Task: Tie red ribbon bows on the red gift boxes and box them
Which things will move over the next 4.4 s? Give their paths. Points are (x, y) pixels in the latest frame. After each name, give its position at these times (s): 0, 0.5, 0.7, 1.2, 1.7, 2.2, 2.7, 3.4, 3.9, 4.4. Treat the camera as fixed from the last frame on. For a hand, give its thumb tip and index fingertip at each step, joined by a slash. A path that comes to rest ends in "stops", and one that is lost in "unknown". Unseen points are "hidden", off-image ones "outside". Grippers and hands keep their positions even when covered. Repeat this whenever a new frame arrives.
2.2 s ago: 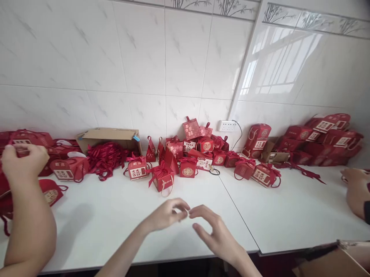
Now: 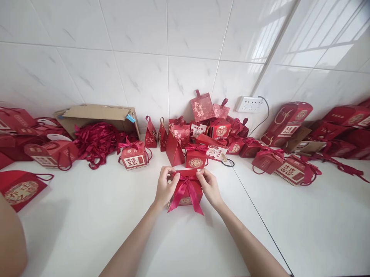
left hand: (177, 173)/(176, 174) (179, 177)/(179, 181) (179, 177)/(176, 186) (179, 178)/(181, 177) (181, 182)/(177, 183) (177, 173)/(174, 178) (177, 175)/(173, 183) stops

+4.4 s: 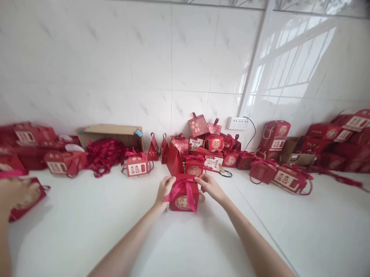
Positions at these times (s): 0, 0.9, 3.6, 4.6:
red gift box with gold emblem, gold cord and ribbon bow: (184, 195) (192, 184) hidden hidden
right hand: (194, 176)/(198, 179) (194, 199)/(202, 169) unknown

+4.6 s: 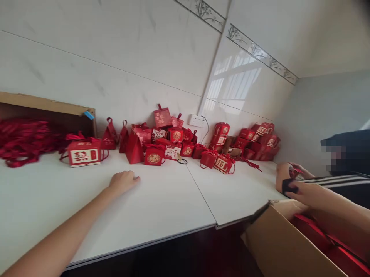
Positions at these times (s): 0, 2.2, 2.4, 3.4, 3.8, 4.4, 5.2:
red gift box with gold emblem, red cord and ribbon bow: (154, 155) (153, 169) (153, 171) (148, 172) stops
left hand: (138, 178)/(132, 184) (143, 177)/(141, 169) (143, 179)/(142, 169) (139, 166)/(132, 172) (136, 165)/(130, 173) stops

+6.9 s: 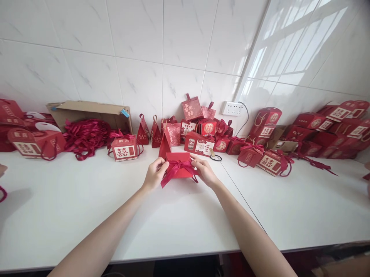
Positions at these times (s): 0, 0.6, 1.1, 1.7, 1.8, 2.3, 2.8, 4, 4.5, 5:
red gift box with gold emblem, red cord and ribbon bow: (179, 165) (179, 165) (178, 165) (179, 165) (178, 165) (175, 169) (183, 169) (184, 166) (186, 165) (188, 164)
left hand: (169, 163)/(162, 170) (168, 162)/(163, 168) (163, 158)/(164, 166) (164, 158)/(162, 166) (164, 157)/(162, 165) (0, 121)/(26, 140) (176, 170)/(170, 171) (175, 168)/(171, 161) (181, 179)/(184, 184) (185, 186)/(188, 192)
right hand: (190, 161)/(190, 168) (191, 160)/(190, 168) (191, 160)/(190, 168) (191, 160)/(188, 167) (191, 160)/(187, 166) (190, 163)/(191, 168) (196, 178)/(190, 155) (191, 179)/(196, 152) (191, 179)/(199, 152) (191, 180)/(205, 153)

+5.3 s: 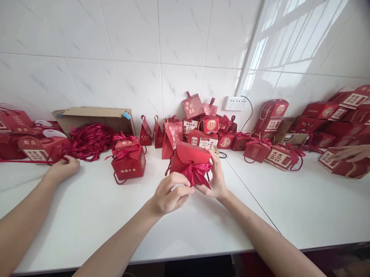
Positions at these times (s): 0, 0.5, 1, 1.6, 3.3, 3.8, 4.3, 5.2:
red gift box with gold emblem, red cord and ribbon bow: (191, 164) (188, 164) (221, 184) hidden hidden hidden hidden hidden
red gift box with gold lettering, red cord and ribbon bow: (128, 162) (128, 162) (128, 162) (128, 162) (128, 162) (131, 160) (153, 159) (186, 165)
left hand: (189, 186)/(192, 192) (166, 158)/(164, 156) (171, 168)/(173, 161) unknown
right hand: (195, 180)/(208, 150) (194, 177)/(200, 152) (235, 174)/(218, 187) unknown

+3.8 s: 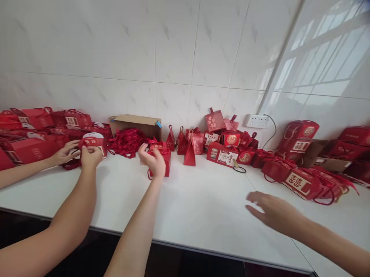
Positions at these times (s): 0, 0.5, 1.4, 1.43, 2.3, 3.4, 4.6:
red gift box with gold lettering, red cord and ribbon bow: (161, 160) (175, 162) (207, 172) (207, 172) (210, 175) stops
left hand: (154, 152)/(151, 146) (166, 155)/(163, 151) (200, 166)/(197, 161) (200, 167)/(198, 162) (204, 169)/(201, 172) (203, 167)/(198, 172) (203, 167)/(198, 172)
right hand: (238, 202)/(236, 201) (182, 174)/(191, 161) (219, 186)/(217, 158) (219, 186)/(216, 158) (223, 167)/(222, 172) (222, 168)/(223, 175) (224, 167)/(225, 175)

